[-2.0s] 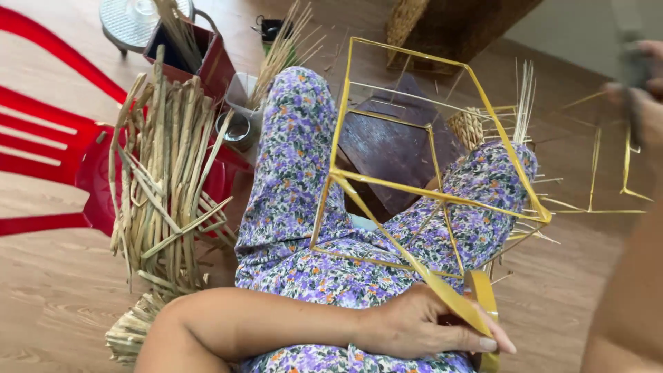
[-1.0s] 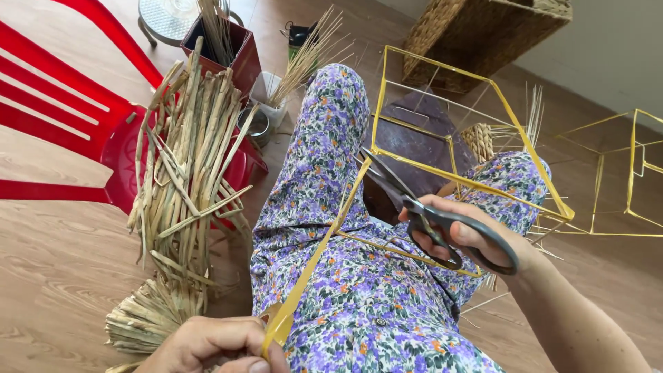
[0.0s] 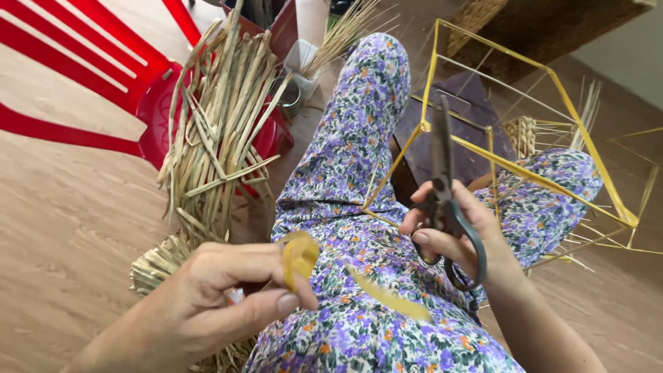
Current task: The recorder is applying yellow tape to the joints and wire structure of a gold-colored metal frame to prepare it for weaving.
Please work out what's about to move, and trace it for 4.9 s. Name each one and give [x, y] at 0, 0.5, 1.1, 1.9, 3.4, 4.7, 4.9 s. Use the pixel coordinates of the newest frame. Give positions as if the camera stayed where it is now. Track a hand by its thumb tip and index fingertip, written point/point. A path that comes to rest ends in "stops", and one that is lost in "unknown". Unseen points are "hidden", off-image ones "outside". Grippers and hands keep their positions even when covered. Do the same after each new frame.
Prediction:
wire box frame with yellow tape: [497, 145] [497, 145] [497, 145] [497, 145] [514, 160] stops
roll of yellow tape: [293, 259] [294, 252] [323, 250] [339, 217] [396, 260] [402, 261] [404, 261]
dark metal scissors: [445, 197] [458, 207] [488, 214] [513, 247] [501, 166] [630, 164] [595, 155]
left hand: [294, 305]/[307, 309] [303, 295]/[309, 291] [331, 285]/[334, 284] [343, 244]/[348, 251] [419, 304]/[414, 300] [425, 305]/[419, 299] [427, 306]/[420, 301]
right hand: [415, 236]/[414, 201] [436, 247]/[433, 213] [470, 251]/[455, 217] [470, 260]/[479, 235] [543, 183]/[533, 148] [588, 202]/[638, 162] [557, 187]/[604, 154]

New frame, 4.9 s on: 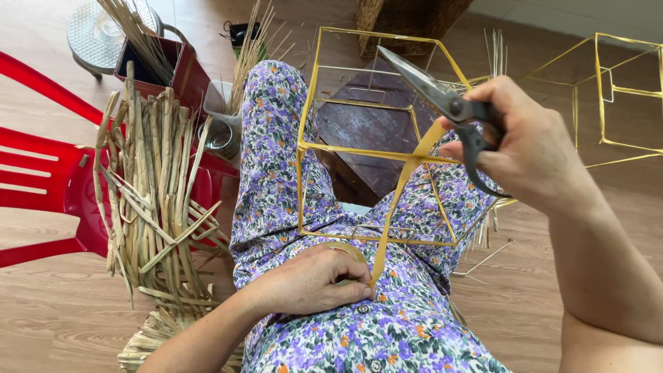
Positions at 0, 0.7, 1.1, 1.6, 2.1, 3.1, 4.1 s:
roll of yellow tape: [340, 261] [393, 299] [386, 304] [385, 302] [381, 292] [247, 252] [254, 274]
dark metal scissors: [458, 109] [489, 84] [416, 113] [399, 121] [428, 109] [563, 135] [540, 159]
left hand: [370, 296]/[367, 293] [409, 355]/[412, 349] [406, 361]/[405, 357] [401, 358]/[400, 358] [398, 344]/[403, 334] [277, 250]/[290, 236] [295, 263]/[299, 247]
right hand: [439, 148]/[465, 105] [452, 127]/[478, 92] [420, 141]/[431, 108] [414, 151]/[418, 110] [424, 146]/[432, 112] [483, 165]/[523, 137] [475, 170]/[513, 148]

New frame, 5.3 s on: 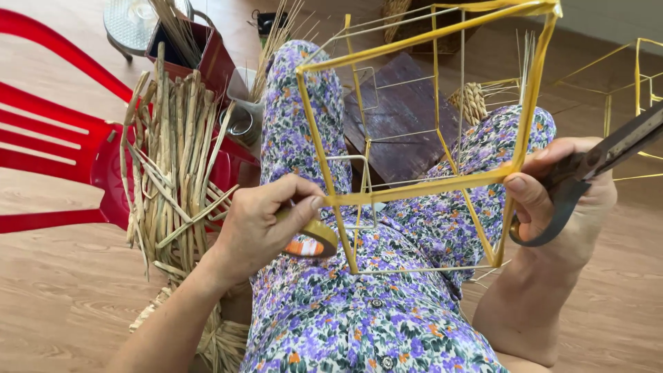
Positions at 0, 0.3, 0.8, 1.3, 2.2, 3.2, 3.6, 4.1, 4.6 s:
wire box frame with yellow tape: [420, 135] [419, 136] [415, 134] [427, 124] [428, 125] [412, 110] [413, 120] [456, 100] [479, 79]
roll of yellow tape: [306, 236] [307, 240] [311, 247] [328, 243] [337, 247] [350, 262] [342, 254] [319, 240] [330, 234]
dark metal scissors: [582, 166] [578, 167] [617, 279] [427, 278] [421, 260] [399, 201] [621, 205] [575, 152] [600, 101]
left hand: [317, 207]/[320, 201] [316, 201]/[318, 197] [315, 198]/[319, 200] [329, 193]/[335, 197] [340, 201]/[346, 201] [354, 217]/[362, 218] [336, 210]/[341, 211] [315, 201]/[322, 194] [303, 184]/[315, 183]
right hand: [512, 178]/[548, 163] [506, 178]/[541, 165] [574, 226]/[598, 209] [433, 315]/[405, 278] [416, 280]/[400, 281] [390, 198]/[397, 177] [550, 184]/[559, 159] [524, 161]/[525, 135] [565, 113]/[547, 85]

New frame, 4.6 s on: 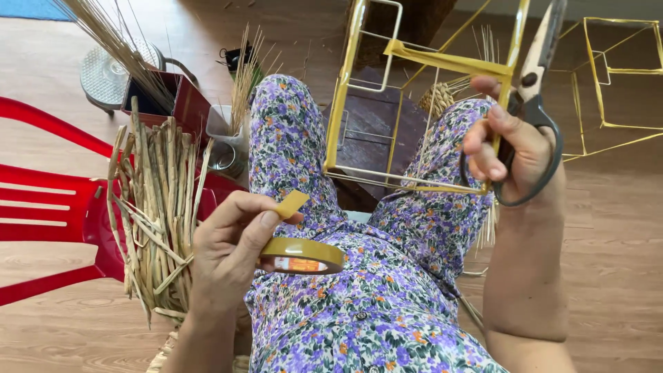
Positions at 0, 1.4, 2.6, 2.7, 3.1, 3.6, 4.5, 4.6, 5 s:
roll of yellow tape: [299, 256] [323, 197] [372, 229] [373, 229] [377, 236] [387, 230] [424, 200] [430, 197] [439, 203]
dark metal scissors: [528, 93] [354, 246] [455, 207] [457, 207] [461, 212] [476, 206] [547, 202] [553, 203] [559, 199]
left hand: [267, 213]/[279, 209] [296, 181]/[311, 177] [308, 217]/[309, 192] [319, 229]/[321, 205] [315, 228]/[319, 220] [304, 220]/[310, 217] [313, 139]/[304, 102] [320, 132]/[312, 102] [345, 148]/[352, 88]
right hand: [500, 108]/[481, 85] [329, 253]/[340, 227] [419, 232]/[416, 207] [420, 232]/[417, 207] [427, 237]/[422, 211] [440, 234]/[434, 208] [485, 219]/[487, 188] [490, 222]/[492, 189] [503, 221]/[501, 196]

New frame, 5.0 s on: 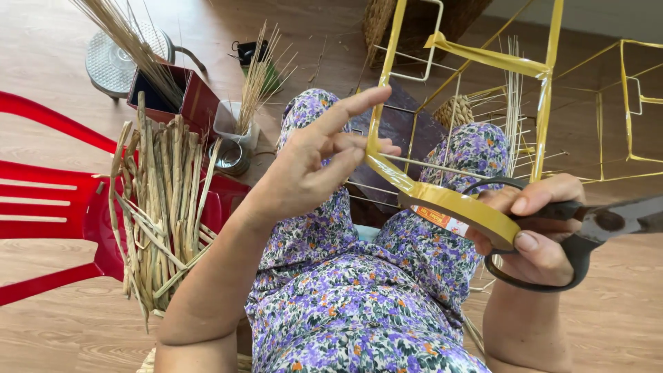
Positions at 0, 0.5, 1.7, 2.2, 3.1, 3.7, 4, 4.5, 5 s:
wire box frame with yellow tape: [456, 98] [443, 107] [447, 98] [447, 91] [450, 94] [450, 94] [450, 94] [453, 102] [423, 110]
roll of yellow tape: [459, 214] [572, 240] [516, 198] [525, 205] [575, 212] [613, 212] outside [220, 34] [223, 119]
dark metal scissors: [593, 223] outside [594, 212] [618, 229] [485, 265] [481, 231] [575, 240] [553, 203] [542, 139]
left hand: [366, 151]/[378, 88] [362, 142]/[361, 89] [460, 190]/[509, 156] [496, 201]/[487, 160] [517, 206]/[542, 203] [547, 203]/[573, 199] [631, 98]/[651, 78] [247, 95]/[235, 71] [235, 157]/[223, 137]
right hand: [527, 241]/[527, 213] [633, 277]/[651, 249] [541, 210]/[555, 195] [553, 223]/[572, 210] [468, 298]/[451, 239] [465, 249]/[450, 214] [512, 213]/[524, 208] [504, 191]/[519, 161] [505, 127]/[511, 121]

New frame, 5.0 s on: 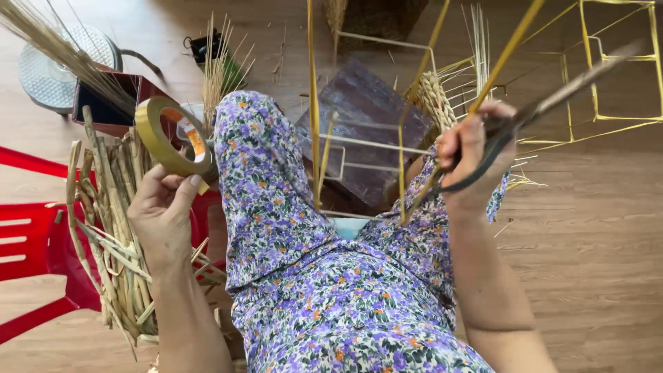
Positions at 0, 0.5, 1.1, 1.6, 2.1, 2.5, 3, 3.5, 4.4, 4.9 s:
wire box frame with yellow tape: [388, 104] [380, 91] [368, 101] [368, 101] [369, 107] [374, 108] [381, 101] [374, 100] stops
roll of yellow tape: [174, 137] [216, 153] [378, 238] [375, 214] [387, 214] [478, 208] [459, 191] [414, 169] stops
dark metal scissors: [513, 124] [471, 35] [437, 219] [444, 216] [455, 203] [519, 211] [480, 179] [456, 171] [457, 170] [463, 171]
left hand: [195, 176]/[178, 155] [226, 201]/[216, 173] [317, 257]/[338, 228] [295, 180]/[294, 157] [316, 183]/[311, 165] [315, 172]/[311, 148] [316, 164]/[309, 133] [323, 172]/[323, 148] [372, 186]/[379, 148] [419, 189]/[402, 179]
right hand: [474, 116]/[480, 107] [447, 22]/[444, 22] [408, 256]/[395, 206] [412, 235]/[406, 201] [439, 230]/[420, 194] [481, 219]/[491, 190] [453, 192]/[472, 170] [432, 178]/[440, 164] [432, 177]/[442, 162] [436, 178]/[446, 162]

